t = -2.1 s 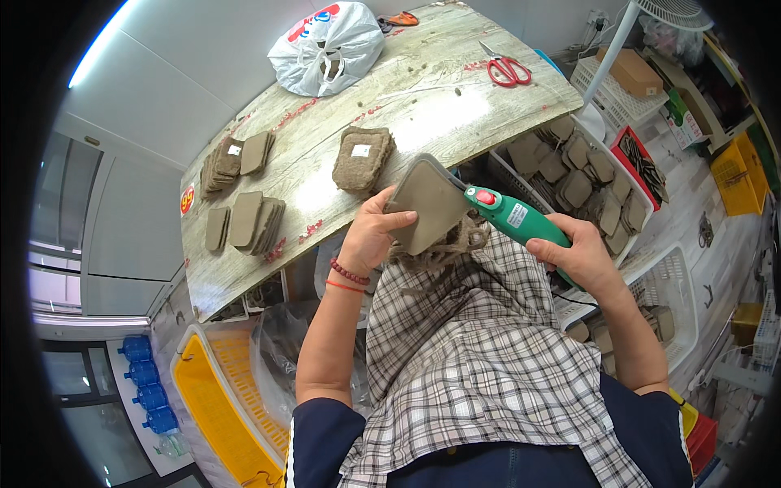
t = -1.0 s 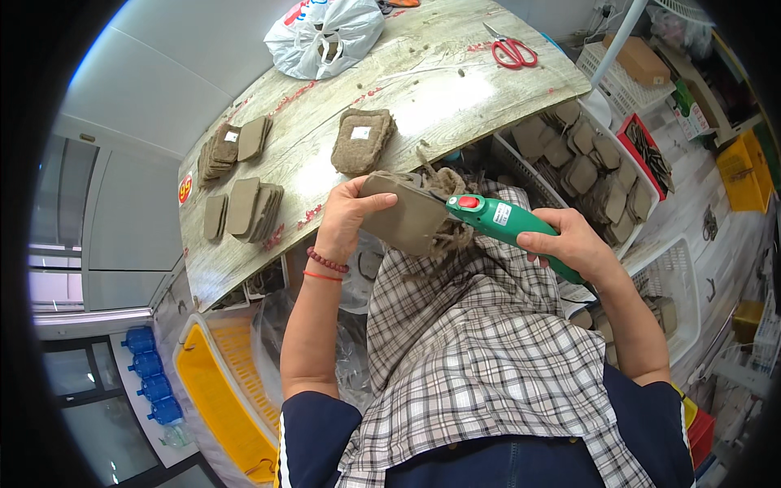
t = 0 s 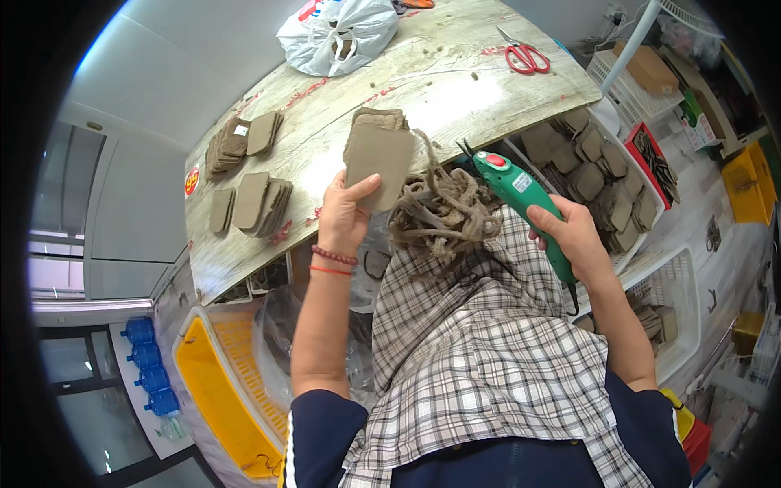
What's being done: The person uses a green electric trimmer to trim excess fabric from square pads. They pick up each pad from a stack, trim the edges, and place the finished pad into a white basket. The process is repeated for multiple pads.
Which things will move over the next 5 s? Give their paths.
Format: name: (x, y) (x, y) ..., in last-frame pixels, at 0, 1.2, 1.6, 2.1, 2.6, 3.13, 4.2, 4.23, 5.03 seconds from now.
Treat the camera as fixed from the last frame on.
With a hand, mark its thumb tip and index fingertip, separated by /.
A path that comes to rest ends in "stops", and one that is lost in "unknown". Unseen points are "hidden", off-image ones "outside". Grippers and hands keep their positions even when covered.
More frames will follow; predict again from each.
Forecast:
green electric trimmer: (525, 195) (522, 189) (535, 193) (523, 202) (501, 195) (513, 192) (541, 204) (541, 206) (525, 214)
khaki fabric pad: (378, 167) (335, 172) (253, 192) (247, 203) stops
khaki fabric pad: (378, 117) (378, 117) (378, 117) (368, 125) (366, 120) (406, 126) (436, 179) (436, 179) (443, 221)
left hand: (378, 176)/(374, 158) (346, 183)/(331, 166) (246, 190)/(234, 175) (377, 152)/(365, 130) (371, 137)/(365, 125) (410, 142)/(405, 129) (423, 193)/(427, 168) (423, 194)/(427, 168) (426, 225)/(433, 197)
right hand: (530, 208)/(527, 217) (531, 211)/(531, 213) (544, 211)/(542, 219) (529, 223)/(528, 227) (505, 218)/(505, 216) (516, 217)/(515, 216) (553, 231)/(552, 225) (552, 234)/(552, 225) (537, 233)/(536, 238)

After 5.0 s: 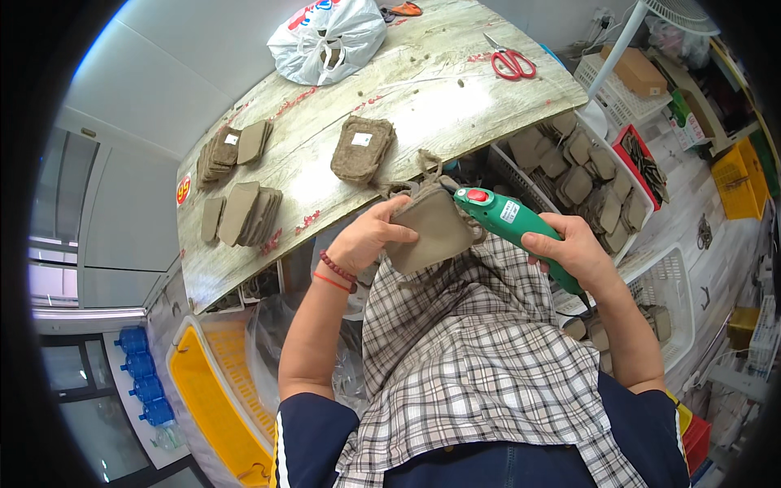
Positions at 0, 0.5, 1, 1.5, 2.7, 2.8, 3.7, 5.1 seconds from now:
green electric trimmer: (511, 220) (498, 233) (489, 238) (474, 235) (508, 228) (503, 226) (495, 205) (528, 213)
khaki fabric pad: (430, 228) (391, 227) (408, 243) (407, 259) (233, 213) stops
khaki fabric pad: (361, 146) (361, 146) (361, 146) (361, 146) (363, 137) (362, 137) (384, 134) (428, 186)
left hand: (414, 233)/(420, 205) (379, 207)/(382, 199) (406, 221)/(406, 212) (412, 243)/(415, 228) (367, 157)/(355, 141) (363, 158)/(354, 141) (386, 148)/(376, 137) (415, 198)/(418, 170)
right hand: (523, 238)/(523, 243) (512, 250)/(509, 254) (502, 259)/(502, 256) (486, 252)/(487, 255) (518, 243)/(515, 246) (514, 242)/(512, 247) (500, 231)/(500, 228) (539, 239)/(541, 228)

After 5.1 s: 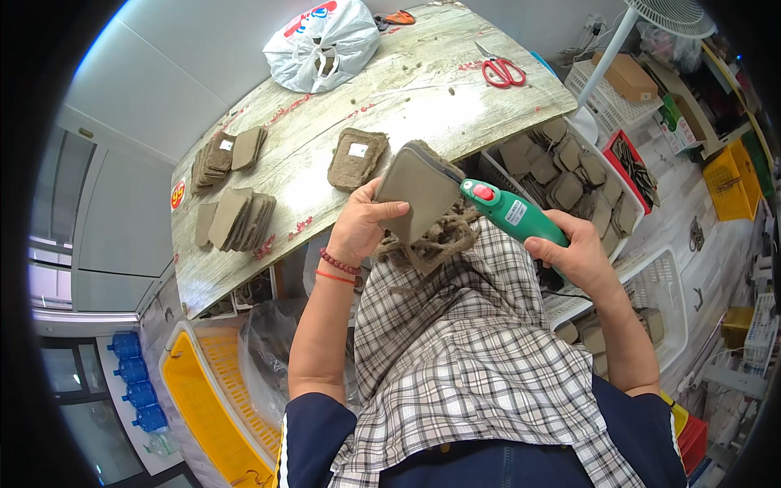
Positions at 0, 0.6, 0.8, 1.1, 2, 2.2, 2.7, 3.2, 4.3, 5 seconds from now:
green electric trimmer: (516, 217) (498, 213) (504, 221) (497, 234) (473, 237) (454, 232) (501, 216) (504, 227) (489, 206) (508, 194)
khaki fabric pad: (419, 192) (428, 223) (412, 226) (390, 223) (406, 256) (401, 270) (230, 209) (225, 215) stops
khaki fabric pad: (356, 157) (356, 157) (356, 157) (356, 157) (356, 157) (356, 157) (356, 157) (348, 147) (377, 142) (423, 174)
left hand: (406, 204)/(409, 176) (419, 230)/(425, 203) (399, 223)/(400, 201) (380, 203)/(374, 195) (410, 239)/(409, 222) (407, 247)/(412, 221) (218, 214)/(199, 209) (373, 168)/(354, 153) (386, 160)/(382, 147) (425, 195)/(425, 176)
right hand: (528, 242)/(530, 232) (509, 233)/(511, 236) (516, 237)/(517, 244) (509, 250)/(508, 253) (484, 253)/(486, 257) (471, 247)/(472, 252) (509, 230)/(506, 235) (512, 240)/(510, 245) (491, 231)/(490, 229) (515, 212)/(511, 219)

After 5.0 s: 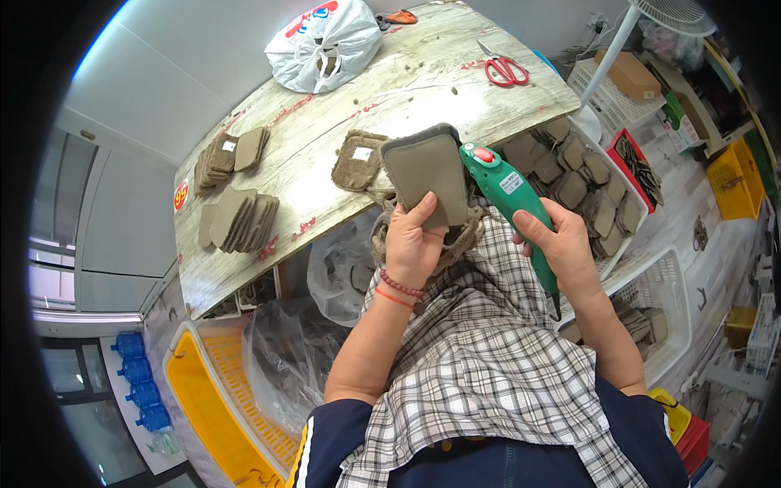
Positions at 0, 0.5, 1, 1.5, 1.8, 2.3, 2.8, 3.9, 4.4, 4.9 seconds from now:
green electric trimmer: (511, 194) (522, 221) (506, 218) (508, 229) (501, 237) (483, 233) (506, 213) (495, 204) (500, 204) (516, 185)
khaki fabric pad: (426, 176) (422, 199) (433, 221) (402, 225) (400, 228) (418, 250) (215, 215) (224, 215) stops
khaki fabric pad: (359, 160) (359, 160) (359, 160) (359, 160) (359, 160) (359, 160) (359, 160) (364, 139) (398, 137) (442, 159)
left hand: (428, 195)/(428, 176) (410, 211)/(415, 189) (423, 229)/(426, 201) (390, 217)/(391, 201) (389, 207)/(388, 197) (416, 232)/(418, 219) (206, 217)/(195, 214) (366, 152)/(362, 142) (396, 153)/(398, 139) (434, 177)/(432, 161)
right hand: (518, 213)/(515, 220) (533, 246)/(535, 235) (512, 240)/(516, 239) (520, 247)/(520, 250) (512, 254)/(512, 253) (494, 248)/(495, 251) (518, 224)/(515, 231) (499, 227)/(499, 225) (503, 230)/(503, 225) (521, 209)/(519, 214)

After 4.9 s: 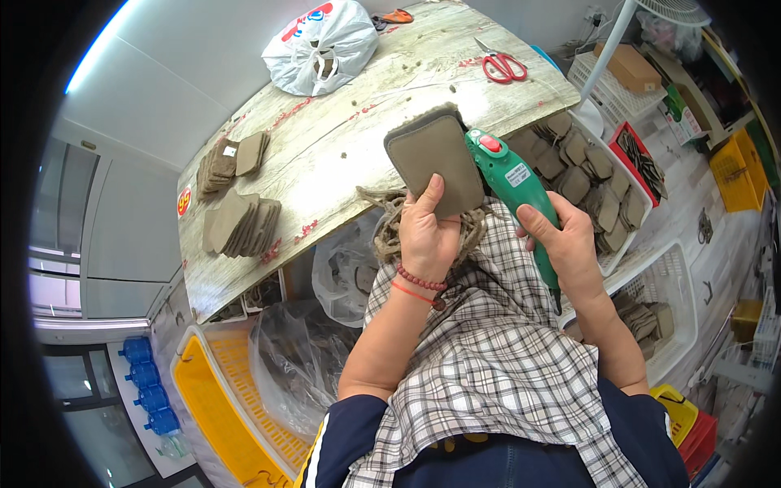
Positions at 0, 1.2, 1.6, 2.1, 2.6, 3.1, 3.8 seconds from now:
green electric trimmer: (515, 183) (517, 212) (520, 222) (502, 236) (484, 221) (495, 220) (494, 218)
khaki fabric pad: (434, 161) (442, 210) (411, 215) (411, 230) (431, 247) (378, 186) (399, 194)
left hand: (433, 177)/(431, 161) (432, 215)/(437, 197) (405, 203)/(398, 189) (411, 218)/(408, 204) (433, 226)/(433, 195) (362, 190)/(359, 177) (383, 195)/(374, 181)
right hand: (521, 208)/(519, 212) (525, 234)/(523, 233) (532, 242)/(533, 246) (515, 256)/(515, 251) (498, 235)/(499, 240) stops

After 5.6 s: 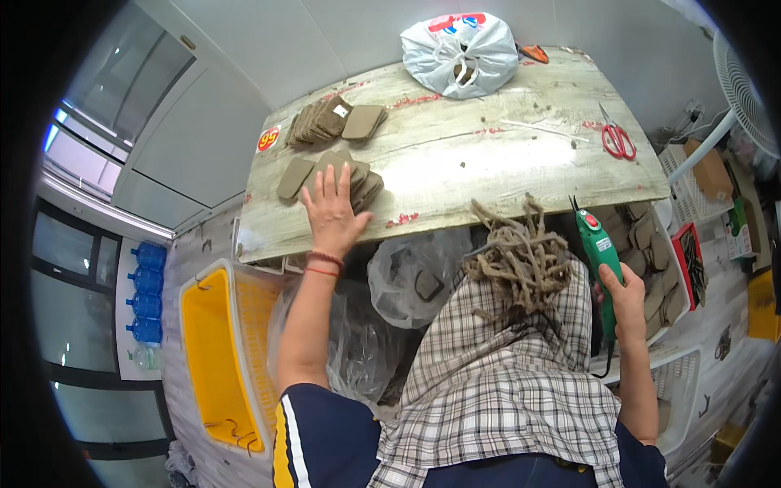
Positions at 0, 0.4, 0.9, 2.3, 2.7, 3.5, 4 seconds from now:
green electric trimmer: (599, 253) (576, 182) (556, 156) (563, 158) stops
stack of smooth-edged khaki pads: (345, 185) (322, 144) (320, 140) hidden hidden hidden (482, 170)
stack of rough-edged khaki pads: hidden hidden hidden hidden (588, 408) (586, 415) (627, 409)
left hand: (365, 211)/(343, 166) (340, 168)/(315, 131) (333, 157)/(298, 121) (573, 267)/(586, 249) (587, 268)/(602, 251) (590, 270)/(604, 262) (579, 285)/(595, 273)
right hand: (603, 263)/(600, 271) (571, 190)/(588, 189) (548, 169)/(565, 142) (594, 415)/(612, 395) (590, 406)/(601, 398) (585, 410)/(595, 395) (634, 410)/(646, 402)

